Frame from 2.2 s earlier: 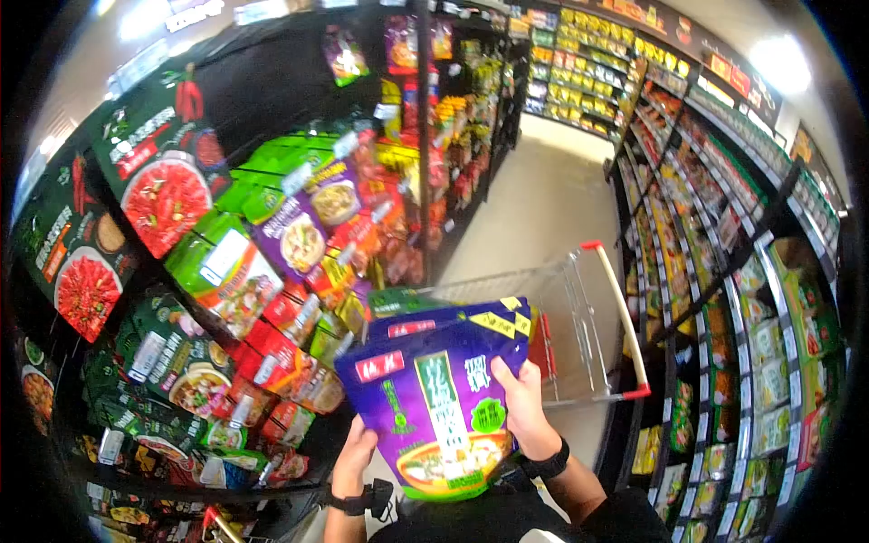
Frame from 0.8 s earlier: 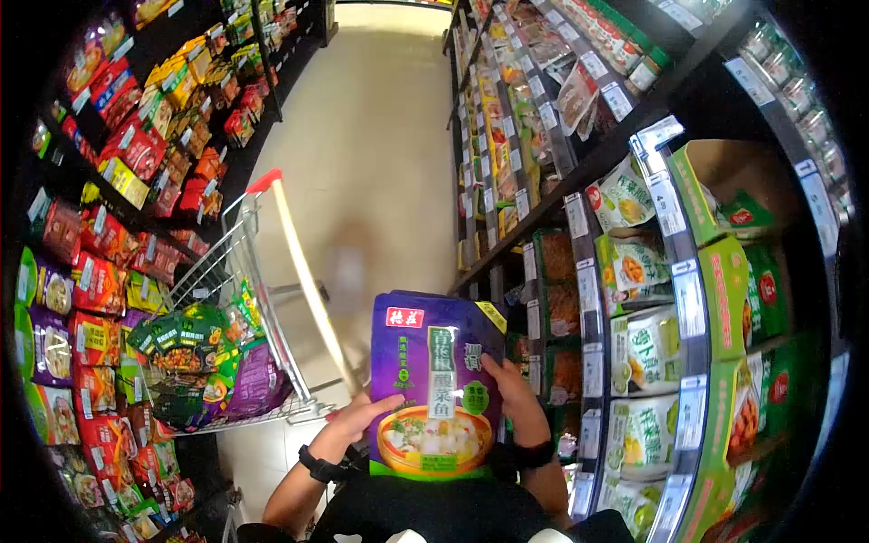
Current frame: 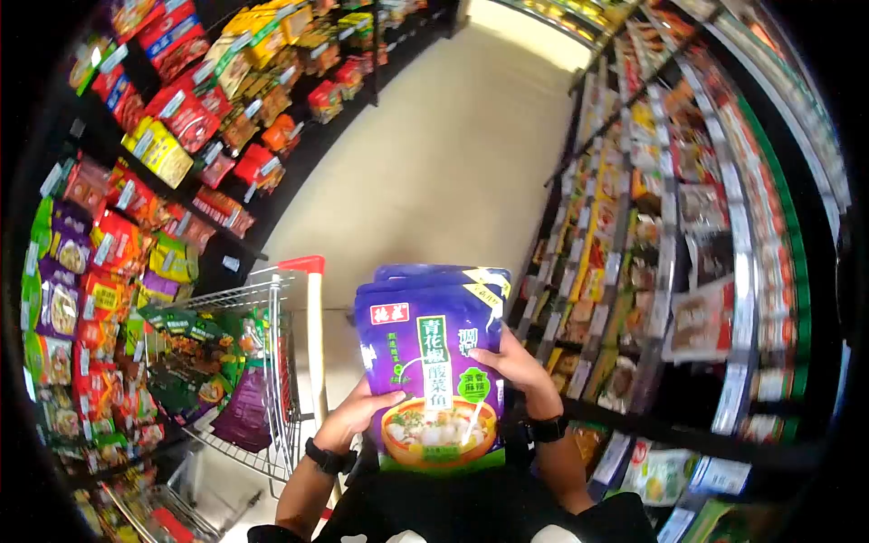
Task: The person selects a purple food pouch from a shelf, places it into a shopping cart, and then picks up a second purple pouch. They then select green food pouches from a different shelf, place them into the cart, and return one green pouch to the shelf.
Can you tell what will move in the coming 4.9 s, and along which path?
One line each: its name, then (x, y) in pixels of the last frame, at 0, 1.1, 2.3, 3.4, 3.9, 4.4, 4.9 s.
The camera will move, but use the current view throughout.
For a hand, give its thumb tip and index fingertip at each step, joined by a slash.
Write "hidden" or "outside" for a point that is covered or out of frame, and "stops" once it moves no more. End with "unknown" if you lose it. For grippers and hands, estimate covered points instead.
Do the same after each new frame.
purple pouches with lime-green bottom: (433, 369) (340, 88) (203, 79) (207, 71) (207, 63) (179, 39) (133, 10)
left hand: (404, 394)/(406, 369) (324, 123)/(328, 128) (197, 105)/(203, 108) (200, 99)/(205, 103) (202, 91)/(201, 95) (174, 70)/(165, 67) unknown
right hand: (469, 352)/(473, 317) (320, 52)/(318, 47) (187, 56)/(180, 61) (186, 54)/(177, 50) (190, 42)/(183, 42) (172, 20)/(165, 20) unknown

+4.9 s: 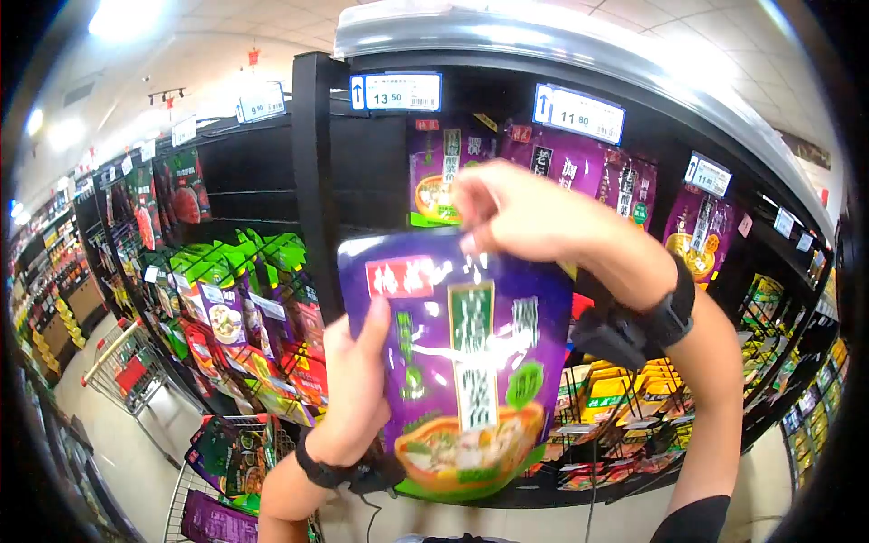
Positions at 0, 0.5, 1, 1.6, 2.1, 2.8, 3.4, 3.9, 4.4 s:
purple pouches with lime-green bottom: (462, 364) (472, 257) (467, 257) (454, 217) (460, 225) (469, 211) (465, 191) (455, 187) (441, 194)
left hand: (382, 297)/(407, 296) (388, 185)/(414, 183) (382, 194)/(412, 190) (369, 146)/(396, 139) (379, 156)/(401, 154) (388, 243)/(367, 217) (430, 321)/(419, 302) (432, 322)/(421, 306) (432, 321)/(416, 296)
right hand: (467, 248)/(473, 224) (475, 137)/(497, 90) (484, 149)/(481, 153) (462, 95)/(478, 97) (464, 111)/(476, 116) (462, 125)/(462, 129) (471, 128)/(491, 121) (475, 125)/(493, 124) (469, 135)/(502, 143)

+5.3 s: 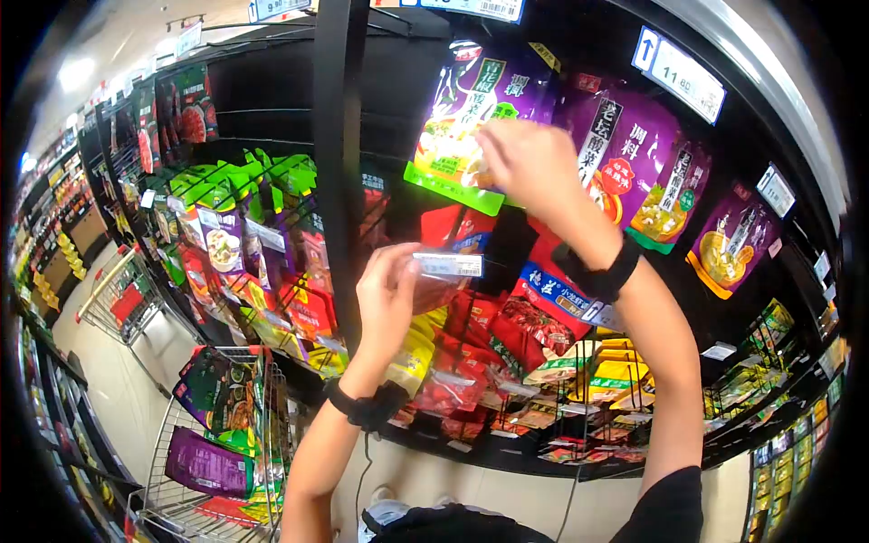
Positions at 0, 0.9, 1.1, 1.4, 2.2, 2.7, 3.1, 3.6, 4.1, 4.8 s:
left hand: (412, 264)/(412, 246) (413, 254)/(418, 245) (409, 269)/(417, 243) (391, 313)/(385, 262) outside outside outside outside outside outside
right hand: (481, 138)/(495, 138) (693, 47)/(670, 53) (587, 41)/(584, 61) (482, 226)/(493, 219) (255, 447)/(260, 444) (187, 464)/(176, 457) (183, 451)/(167, 438) (198, 459)/(183, 448) (186, 451)/(188, 449) (206, 459)/(202, 452)

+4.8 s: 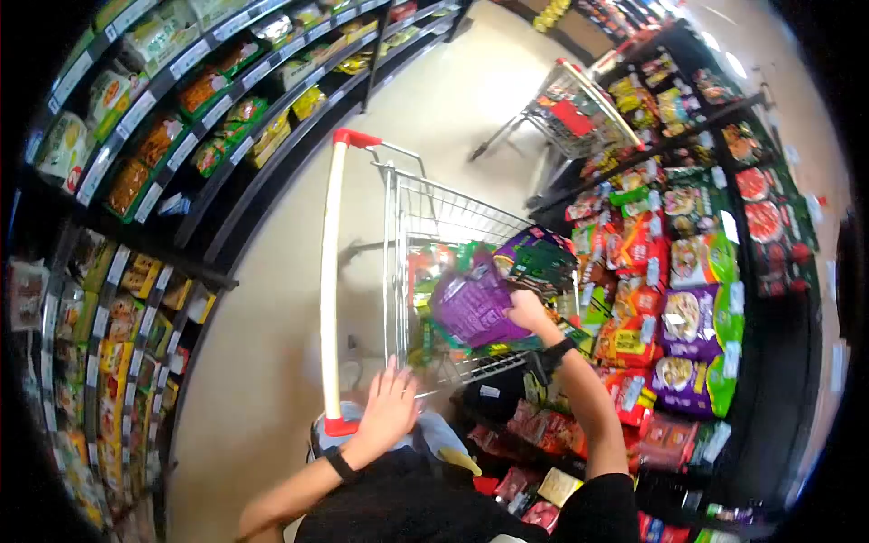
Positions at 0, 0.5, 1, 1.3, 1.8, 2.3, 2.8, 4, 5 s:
magenta pouches with teal bottom: (475, 301) (533, 430) outside outside outside outside outside outside outside
left hand: (419, 404)/(411, 379) (500, 476)/(534, 459) outside outside outside outside outside outside outside
right hand: (504, 310)/(509, 301) (576, 483)/(574, 473) outside outside outside outside outside outside outside

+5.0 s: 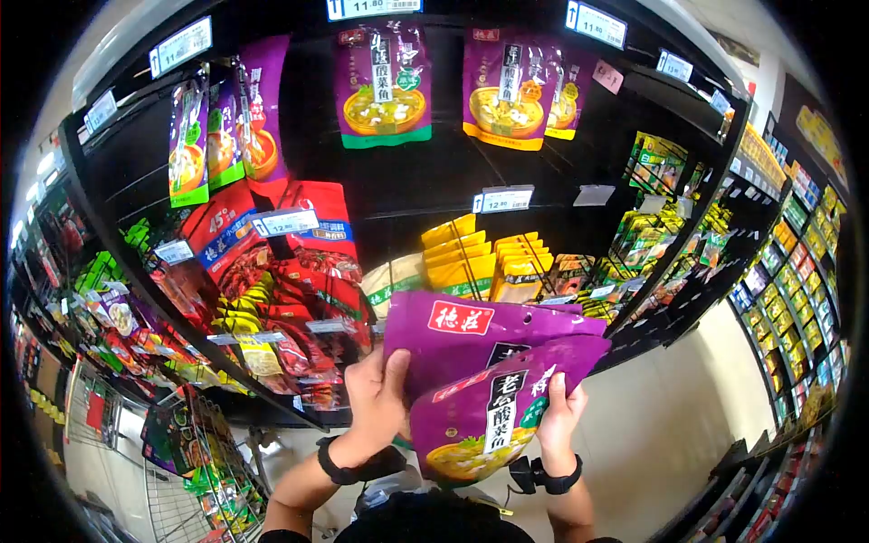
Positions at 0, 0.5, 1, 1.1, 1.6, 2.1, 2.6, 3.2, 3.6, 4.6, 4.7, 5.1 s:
magenta pouches with teal bottom: (496, 411) (528, 368) (538, 369) (535, 370) (515, 382) (512, 381) (518, 377) (509, 386) (512, 393) (487, 348) (488, 347) (482, 317)
single magenta pouch with teal bottom: (455, 350) (407, 262) (377, 182) (376, 181) (385, 183) (381, 148) (381, 102) (390, 111) (388, 98) (379, 77) stops
left hand: (404, 349)/(408, 357) (365, 275)/(390, 278) (313, 153)/(337, 155) (309, 152)/(334, 153) (306, 163)/(326, 163) (304, 108)/(319, 106) (307, 42)/(323, 45) (316, 58)/(331, 60) (330, 54)/(340, 60) (420, 287)/(432, 278) (436, 304)/(439, 275) (428, 254)/(438, 255)
right hand: (556, 374)/(546, 371) (592, 356)/(581, 353) (602, 360)/(592, 356) (597, 364)/(589, 360) (574, 367)/(569, 367) (573, 372)/(569, 372) (577, 372)/(573, 373) (565, 379)/(564, 375) (566, 387)/(567, 384) (552, 319)/(541, 315) (552, 318)/(541, 315) (547, 293)/(539, 289)

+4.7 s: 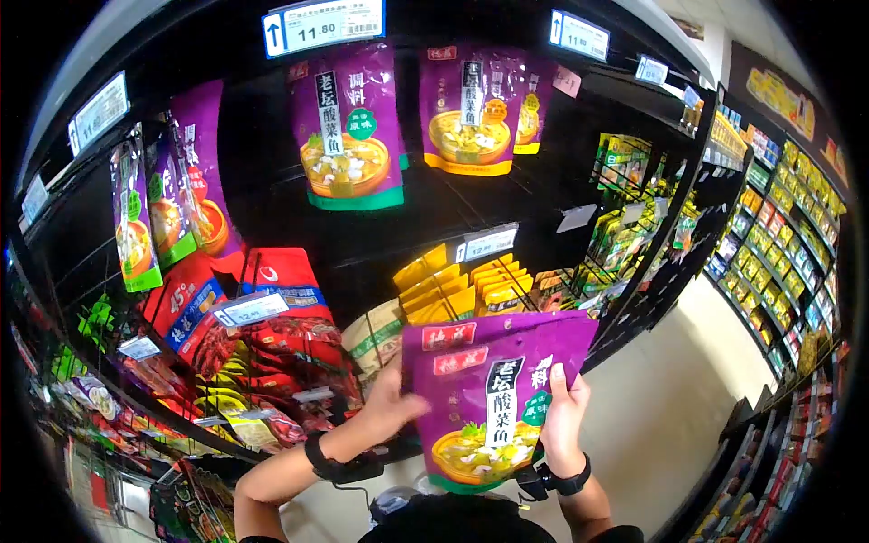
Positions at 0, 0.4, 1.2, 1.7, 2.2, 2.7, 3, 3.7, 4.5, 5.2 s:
magenta pouches with teal bottom: (494, 400) (485, 376) (381, 208) (346, 174) (341, 147) (333, 151) (333, 151) (333, 151) hidden hidden
left hand: (439, 380)/(435, 346) (424, 335)/(433, 330) (294, 136)/(314, 140) (274, 102)/(289, 108) (288, 93)/(259, 112) (333, 468)/(321, 458) outside/(323, 539) outside outside outside
right hand: (558, 365)/(546, 363) (555, 348)/(545, 343) (432, 86)/(426, 94) (385, 65)/(382, 74) (369, 78)/(407, 77) (458, 425)/(461, 412) (450, 479)/(452, 463) (271, 532)/(264, 509) (173, 521)/(168, 514) (183, 464)/(179, 455)

